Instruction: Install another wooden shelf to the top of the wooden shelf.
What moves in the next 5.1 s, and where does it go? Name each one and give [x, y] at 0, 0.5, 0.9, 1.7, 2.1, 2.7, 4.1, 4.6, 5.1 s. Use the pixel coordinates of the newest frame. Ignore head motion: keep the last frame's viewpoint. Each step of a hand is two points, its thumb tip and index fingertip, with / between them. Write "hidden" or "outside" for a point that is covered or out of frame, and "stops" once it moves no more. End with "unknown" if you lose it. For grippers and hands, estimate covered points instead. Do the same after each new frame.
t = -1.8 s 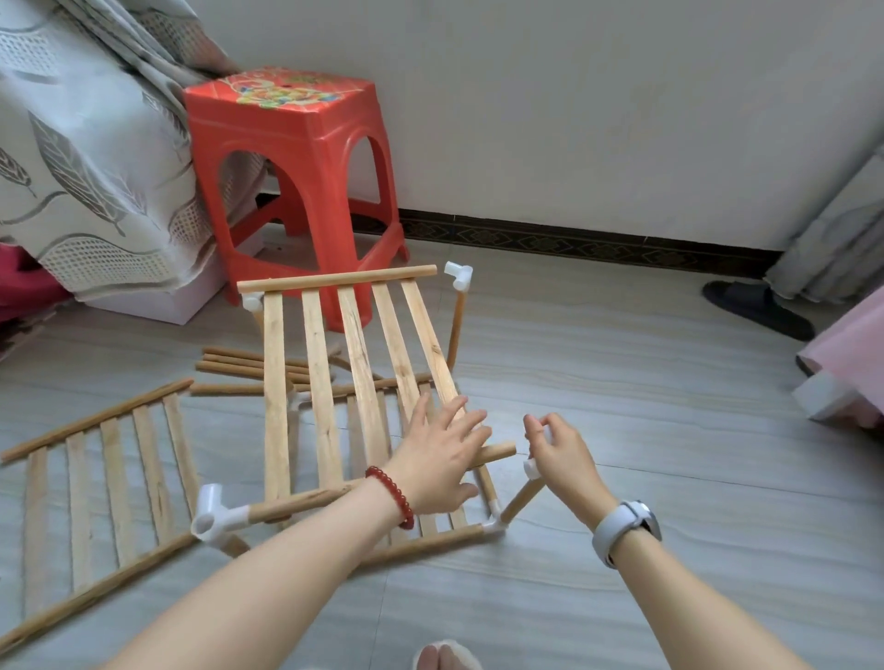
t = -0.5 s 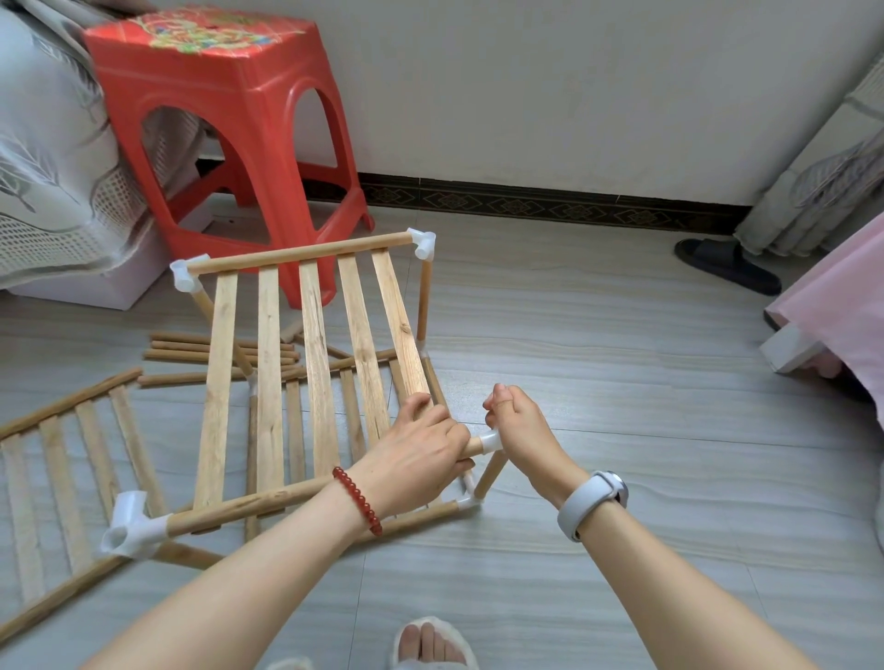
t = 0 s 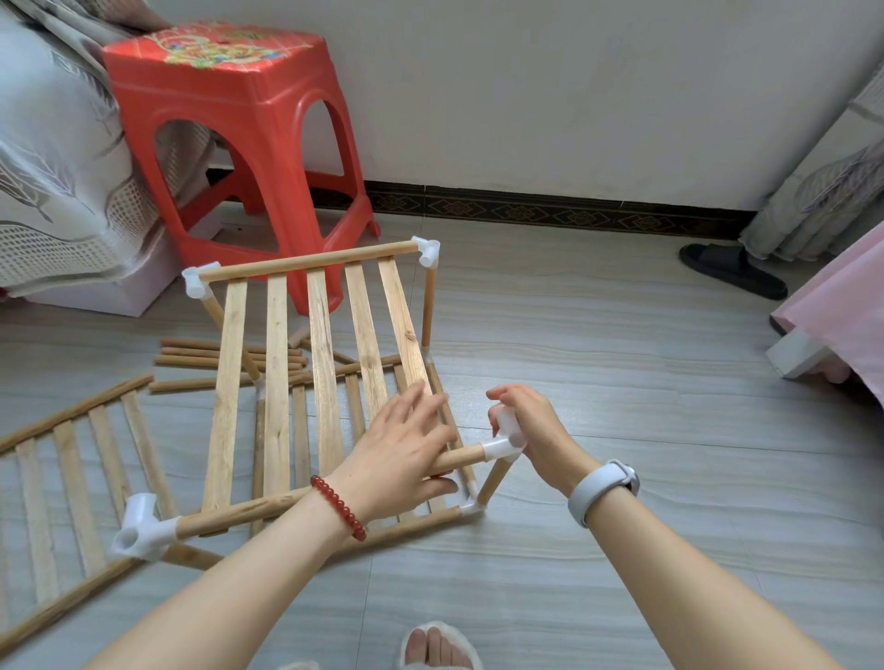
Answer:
slatted wooden shelf panel: [325, 376] [320, 370] [319, 369] [417, 349] [445, 352] [478, 386] [470, 358] [470, 376] [462, 371]
wooden rack frame with white connectors: [359, 445] [354, 439] [351, 439] [406, 449] [411, 439] [427, 469] [422, 471] [422, 479] [435, 458]
left hand: [459, 475]/[455, 424] [396, 450]/[435, 393] [422, 475]/[437, 402] [290, 358]/[289, 324] [283, 390]/[276, 356] [300, 434]/[305, 413] [320, 460]/[335, 484] [317, 441]/[322, 463] [325, 428]/[318, 412]
right hand: [498, 397]/[483, 397] [488, 383]/[482, 403] [486, 398]/[486, 393] [537, 346]/[535, 330] [451, 437]/[403, 396] [414, 459]/[418, 431] [403, 420]/[402, 399] [404, 451]/[405, 439] [508, 457]/[482, 445]

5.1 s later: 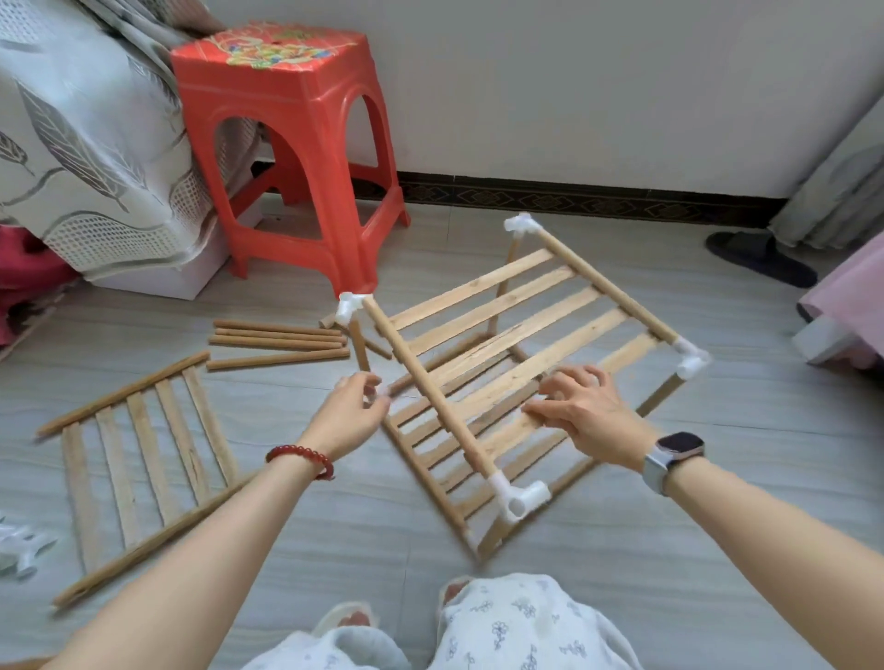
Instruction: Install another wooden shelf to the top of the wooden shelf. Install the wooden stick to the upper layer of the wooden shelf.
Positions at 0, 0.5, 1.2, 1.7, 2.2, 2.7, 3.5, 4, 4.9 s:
slatted wooden shelf panel: [508, 345] [568, 324] [550, 332] [540, 335] [528, 335] [531, 334] [528, 333] stops
wooden rack frame with white connectors: [483, 421] [517, 427] [503, 425] [500, 423] [489, 424] [500, 421] stops
left hand: [387, 391]/[378, 379] [397, 362]/[438, 325] [423, 426]/[403, 412] [431, 417]/[413, 423] [426, 407]/[433, 417] [406, 376]/[422, 391] [437, 390]/[424, 378] [313, 346]/[309, 340] [307, 425]/[278, 392]
right hand: [550, 423]/[526, 411] [474, 377]/[472, 346] [469, 427]/[454, 401] [462, 434]/[449, 417] [453, 438]/[444, 431] [678, 386]/[669, 397] [563, 394]/[563, 374] [370, 342]/[364, 334] [322, 356]/[319, 347]

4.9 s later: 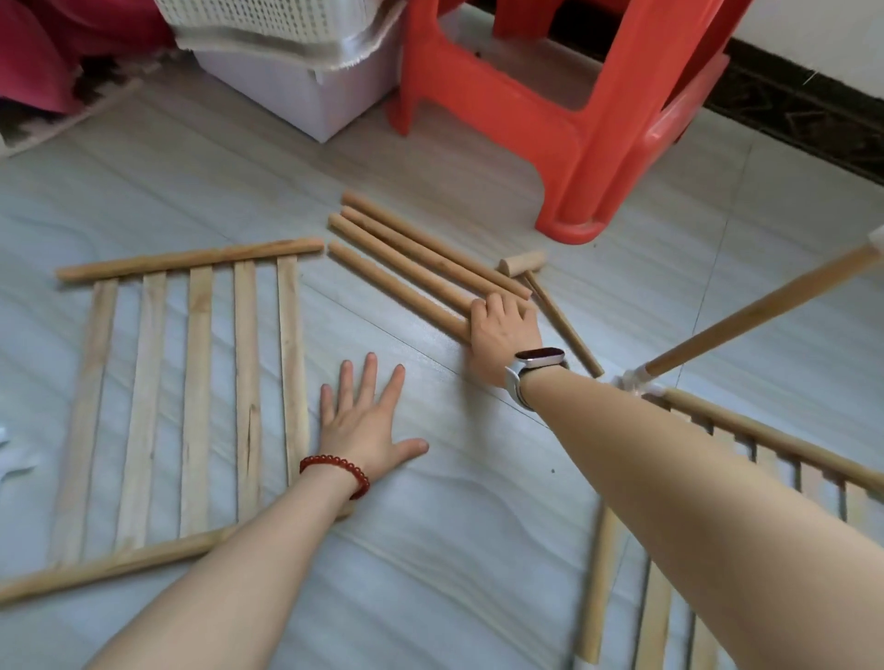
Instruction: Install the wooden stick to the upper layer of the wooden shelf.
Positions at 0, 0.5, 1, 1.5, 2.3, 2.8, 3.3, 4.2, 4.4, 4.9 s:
wooden rack frame with white connectors: [718, 539] [718, 539] [718, 539] [718, 539] [718, 539] [716, 558] [769, 612] [784, 649] stops
round wooden stick: [407, 297] [423, 324] [593, 295] hidden outside outside outside stops
round wooden stick: [405, 265] [428, 308] [687, 327] hidden outside outside hidden hidden hidden hidden
left hand: [427, 437]/[398, 358] [397, 359]/[396, 358] [730, 294]/[761, 322] unknown
right hand: [485, 326]/[481, 306] [471, 366]/[476, 362] outside/[848, 581] unknown

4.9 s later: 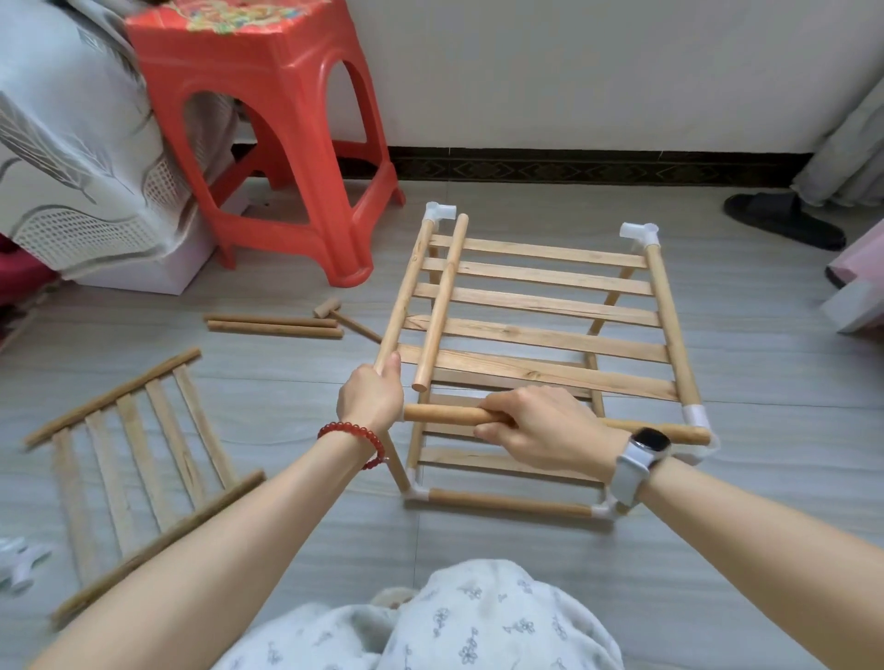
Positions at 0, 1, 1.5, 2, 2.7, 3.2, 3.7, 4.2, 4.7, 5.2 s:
slatted wooden shelf panel: [536, 318] [524, 314] [522, 292] [558, 303] stops
wooden rack frame with white connectors: [508, 431] [508, 431] [510, 412] [528, 414] [528, 405] [531, 408] [536, 408] [540, 406] [544, 408] [547, 400]
round wooden stick: [552, 423] [612, 437] [612, 437] [612, 437] [580, 428] [573, 430] [561, 439] [550, 438] [546, 438] [541, 432]
left hand: [388, 350]/[381, 382] [649, 384]/[700, 372] [638, 352]/[682, 343] [686, 382]/[694, 365] [685, 449]/[655, 442] [684, 453]/[654, 446] [676, 466]/[647, 459] [678, 464]/[647, 455] [687, 464]/[645, 453] [682, 451]/[654, 444]
right hand: [472, 421]/[481, 419] [667, 429]/[688, 438] [680, 443]/[703, 455] [679, 408]/[692, 427] [688, 420]/[690, 440] [708, 407]/[714, 446] [701, 407]/[705, 442] [711, 401]/[692, 443] [681, 409]/[670, 435] [692, 391]/[689, 407]

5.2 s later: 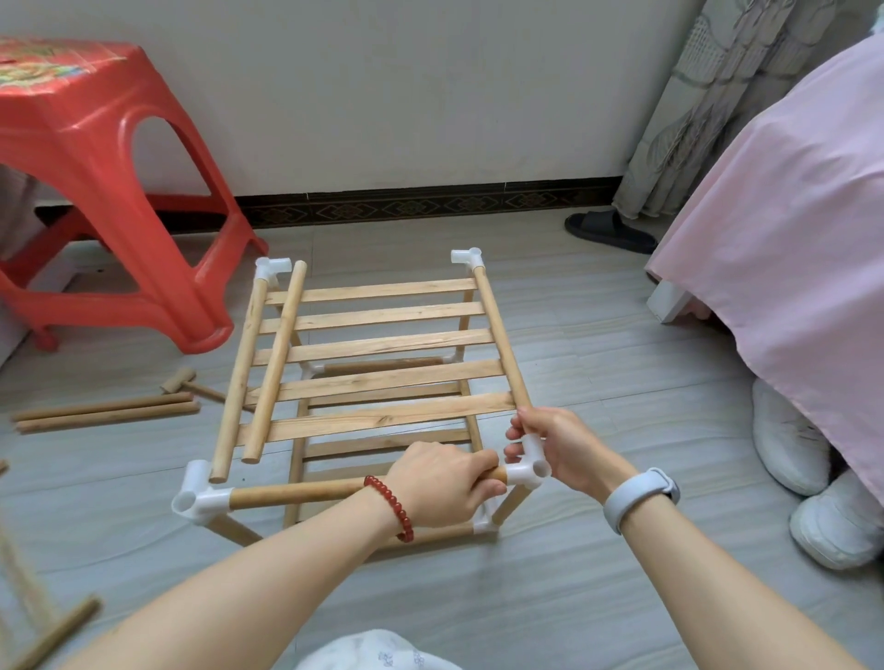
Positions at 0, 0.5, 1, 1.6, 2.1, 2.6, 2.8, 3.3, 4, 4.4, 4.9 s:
slatted wooden shelf panel: [373, 349] [371, 351] [373, 348] [377, 347] [391, 353] [388, 351] [388, 351] [391, 349] [380, 345] [388, 333] [383, 354]
wooden rack frame with white connectors: [391, 442] [386, 441] [383, 444] [370, 446] [380, 442] [378, 439] [378, 440] [381, 438] [373, 441] [383, 448] [388, 459]
round wooden stick: [366, 486] [366, 478] [369, 472] [429, 462] [465, 460] [486, 449] [483, 450] [486, 446] [482, 437] [499, 417] [527, 394]
left hand: [502, 473]/[483, 469] [501, 461]/[478, 456] [413, 408]/[410, 409] [288, 415]/[288, 431] [322, 442]/[327, 456] [335, 437]/[347, 454] [337, 433]/[349, 450] [340, 431]/[354, 446] [354, 442]/[371, 452] [355, 444]/[322, 476] [394, 358]/[379, 385]
right hand: [513, 410]/[510, 426] [510, 415]/[506, 430] [474, 422]/[469, 407] [384, 448]/[418, 478] [302, 521]/[349, 527] [346, 511]/[378, 522] [344, 511]/[380, 518] [346, 506]/[383, 519] [376, 469]/[391, 503] [448, 439]/[500, 397] [497, 431]/[536, 360]

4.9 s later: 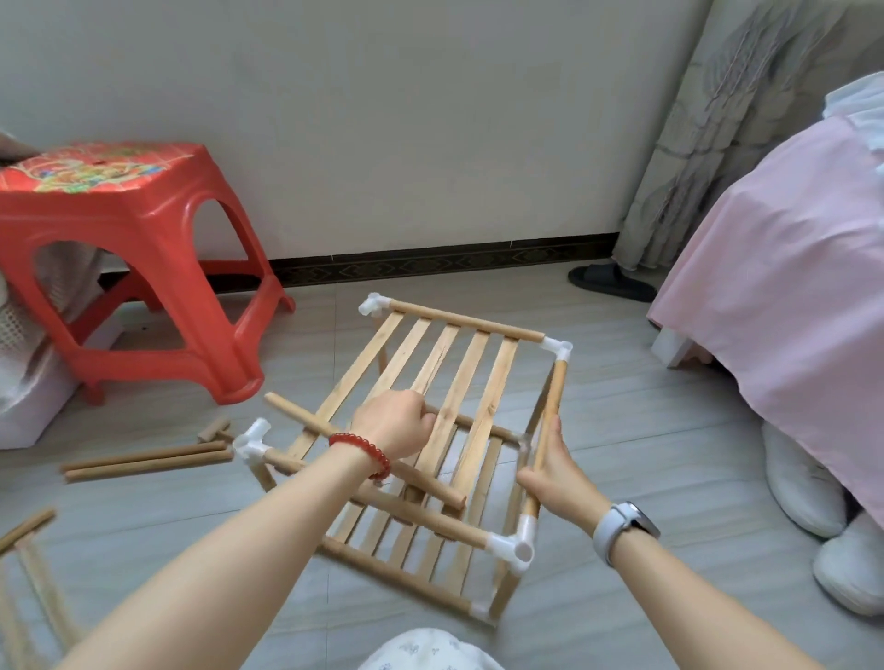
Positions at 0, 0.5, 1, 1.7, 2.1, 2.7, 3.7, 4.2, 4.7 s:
slatted wooden shelf panel: [414, 401] [350, 438] [346, 460] [351, 451] [347, 451] [345, 464] [343, 462] [345, 458] [353, 471]
wooden rack frame with white connectors: [421, 497] [392, 500] [390, 492] [387, 474] [383, 473] [381, 488] [380, 485] [380, 481] [377, 509]
round wooden stick: [546, 435] [496, 424] [508, 448] [504, 436] [500, 435] [505, 450] [496, 445] [493, 442] [489, 436]
left hand: [427, 404]/[414, 428] [427, 337]/[425, 315] [431, 330]/[434, 331] [432, 332]/[436, 334] [431, 338]/[427, 347] [425, 342]/[422, 353] [430, 356]/[423, 357] [416, 348]/[403, 357] [426, 406]/[427, 391]
right hand: [519, 470]/[552, 404] [482, 413]/[482, 387] [454, 333]/[452, 338] [454, 334]/[451, 336] [448, 337]/[446, 336] [444, 342]/[445, 340] [439, 335]/[437, 351] [440, 333]/[427, 350] [456, 387]/[451, 390]

